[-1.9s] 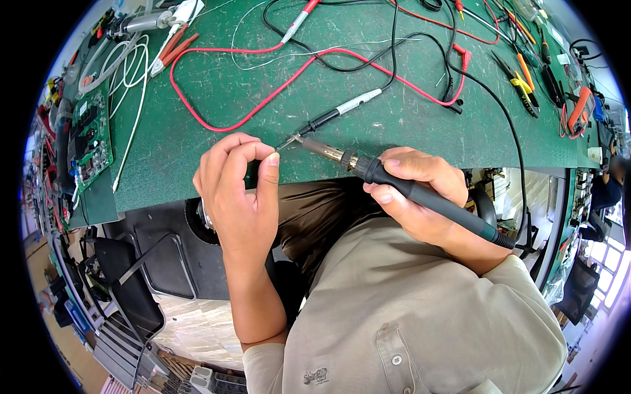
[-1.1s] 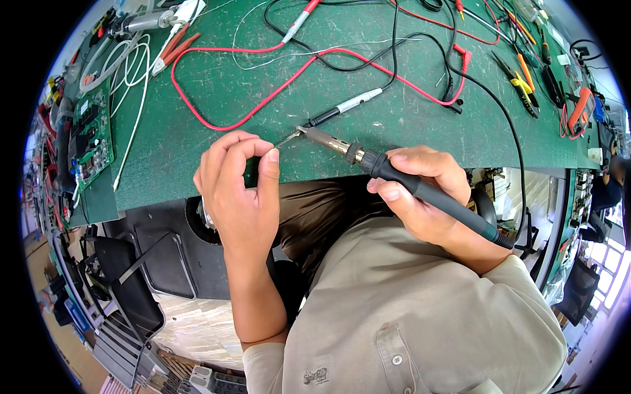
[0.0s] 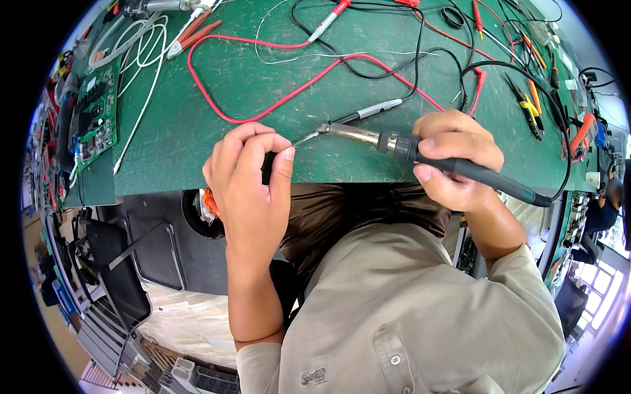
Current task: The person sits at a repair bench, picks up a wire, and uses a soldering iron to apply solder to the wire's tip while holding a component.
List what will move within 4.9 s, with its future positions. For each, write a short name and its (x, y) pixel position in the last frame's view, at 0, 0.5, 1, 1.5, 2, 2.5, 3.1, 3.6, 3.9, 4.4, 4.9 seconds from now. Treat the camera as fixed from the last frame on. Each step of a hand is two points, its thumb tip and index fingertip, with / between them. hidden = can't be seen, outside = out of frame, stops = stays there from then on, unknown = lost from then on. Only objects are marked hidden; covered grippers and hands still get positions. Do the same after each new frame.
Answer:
soldering iron: (424, 153) (424, 152) (412, 168) (410, 171) (411, 170) (418, 157) (435, 118) (437, 143) (431, 162) (420, 171) (469, 148)
short metal pin: (304, 139) (303, 139) (301, 141) (299, 141) (298, 140) (299, 137) (298, 134) (295, 132) (296, 133) (299, 133) (311, 154)
right hand: (414, 165)/(422, 146) (409, 165)/(415, 144) (397, 174)/(400, 158) (392, 178)/(398, 160) (393, 177)/(403, 154) (398, 174)/(412, 142) (420, 136)/(420, 97) (425, 148)/(432, 127) (421, 159)/(428, 148) (401, 166)/(416, 157) (460, 143)/(465, 134)

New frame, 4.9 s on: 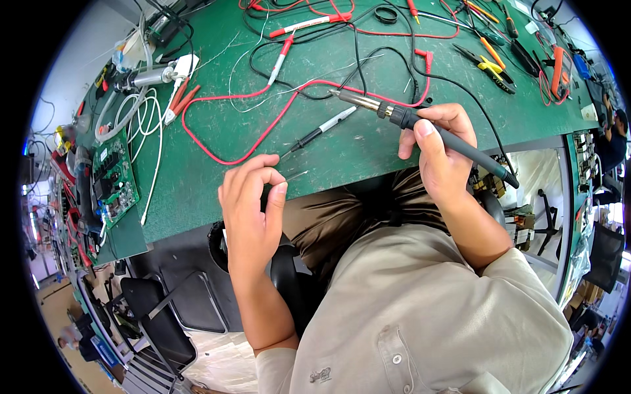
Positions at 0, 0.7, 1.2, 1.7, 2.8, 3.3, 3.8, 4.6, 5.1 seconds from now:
soldering iron: (426, 126) (447, 138) (434, 167) (433, 159) (433, 168) (428, 175) (426, 178) stops
black and gray test probe: (322, 128) (356, 129) stops
short metal pin: (297, 174) (332, 183) (328, 175) (323, 173) (329, 174) stops
left hand: (282, 184)/(277, 181) (318, 194)/(312, 194) (317, 190)/(311, 189) (314, 190)/(309, 190) (325, 192)/(319, 190) unknown
right hand: (415, 125)/(419, 116) (439, 146)/(441, 126) (417, 178)/(425, 159) (421, 171)/(431, 151) (423, 189)/(435, 156) (417, 197)/(429, 166) (414, 196)/(425, 170) (411, 197)/(418, 175) (413, 199)/(420, 174)

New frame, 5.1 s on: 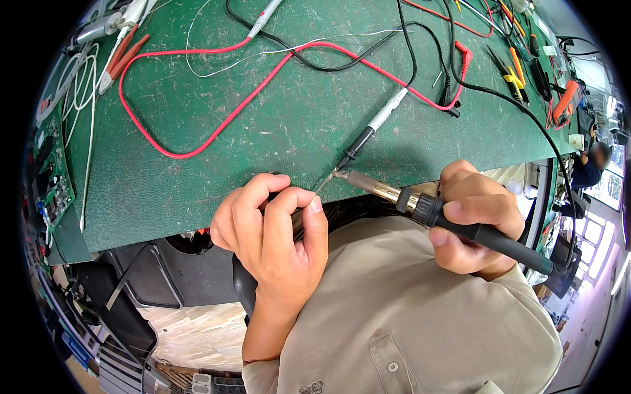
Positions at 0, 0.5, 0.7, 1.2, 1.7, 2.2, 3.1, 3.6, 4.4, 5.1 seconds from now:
soldering iron: (450, 218) (458, 211) (461, 209) (469, 195) (524, 99) (524, 79) (514, 129) (480, 160) (466, 175) hidden
long thin silver solder wire: (199, 76) (199, 76) (199, 76) (199, 76) (199, 76) (199, 76) (133, 122) (158, 155) (162, 154) (163, 153)
left hand: (311, 198)/(304, 196) (312, 199)/(305, 195) (311, 199)/(304, 196) (314, 205)/(295, 193) (219, 189)/(208, 159) (334, 35)/(333, 18) (234, 167)/(239, 155) (256, 184)/(257, 177) (262, 183)/(264, 173) (265, 183)/(265, 173)
right hand: (428, 231)/(449, 210) (435, 227)/(461, 203) (439, 225)/(465, 201) (448, 212)/(475, 186) (526, 105)/(526, 90) (518, 82)/(511, 55) (508, 132)/(502, 100) (443, 166)/(459, 144) (416, 180)/(436, 156) unknown

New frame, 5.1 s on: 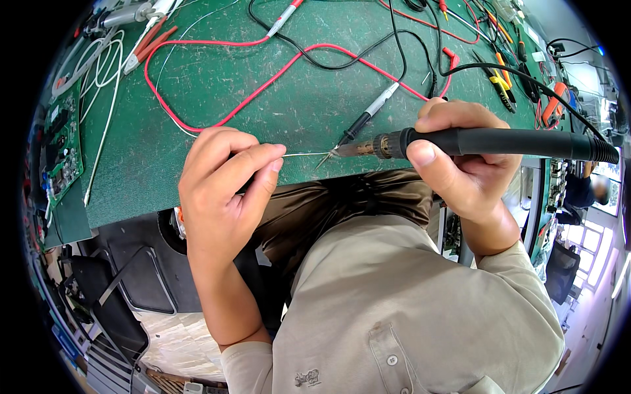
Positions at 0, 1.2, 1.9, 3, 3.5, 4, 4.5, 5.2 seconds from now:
soldering iron: hidden (443, 145) (436, 147) (437, 147) (436, 148) (457, 142) (520, 73) (527, 64)
long thin silver solder wire: (181, 129) (180, 128) (183, 130) (187, 128) (189, 125) (188, 126) (158, 101) outside
left hand: (273, 161)/(275, 149) (271, 161)/(270, 151) (274, 160)/(272, 153) (278, 162)/(278, 149) (280, 163)/(282, 147) (279, 160)/(278, 146) (230, 130)/(229, 117) (349, 92)/(371, 90)

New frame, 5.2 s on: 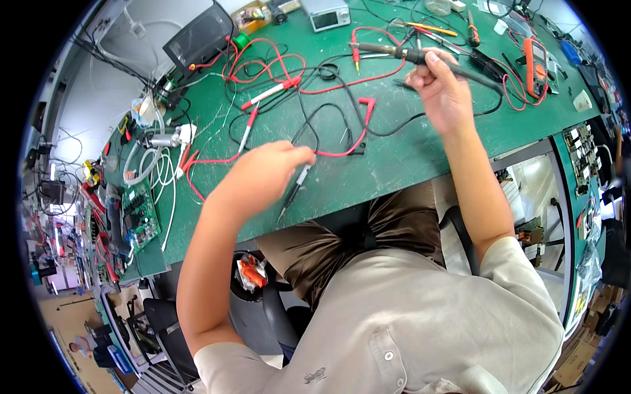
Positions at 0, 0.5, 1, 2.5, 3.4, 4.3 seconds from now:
soldering iron: (429, 59) (426, 63) (430, 49) (338, 89) (336, 98) (331, 104)
black and gray test probe: (297, 184) (292, 182) (240, 133) (254, 147) (255, 153) (259, 155)
short metal pin: (279, 219) (279, 219) (284, 146) (293, 135) (292, 138) (293, 132)
long thin silver solder wire: (227, 118) (218, 130) stops
left hand: (290, 172)/(305, 164) (290, 167)/(302, 164) (229, 139)/(228, 126) (245, 159)/(244, 150) (247, 167)/(248, 152) (253, 168)/(253, 155)
right hand: (432, 57)/(424, 53) (428, 57)/(422, 58) (439, 46)/(431, 46) (325, 97)/(332, 93) (325, 107)/(332, 99) (321, 111)/(328, 105)

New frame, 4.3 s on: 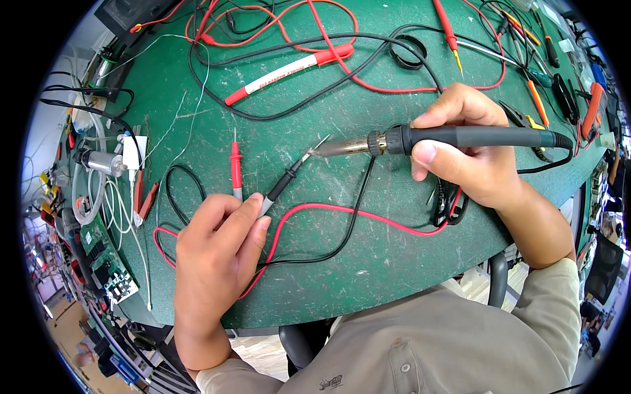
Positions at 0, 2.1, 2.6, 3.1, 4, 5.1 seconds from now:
soldering iron: (434, 137) (431, 142) (433, 142) (434, 152) (427, 190) (433, 180)
right hand: (413, 149)/(422, 132) (411, 157)/(419, 138) (413, 158)/(421, 135) (412, 169)/(418, 142) (412, 204)/(417, 180) (419, 195)/(428, 163)

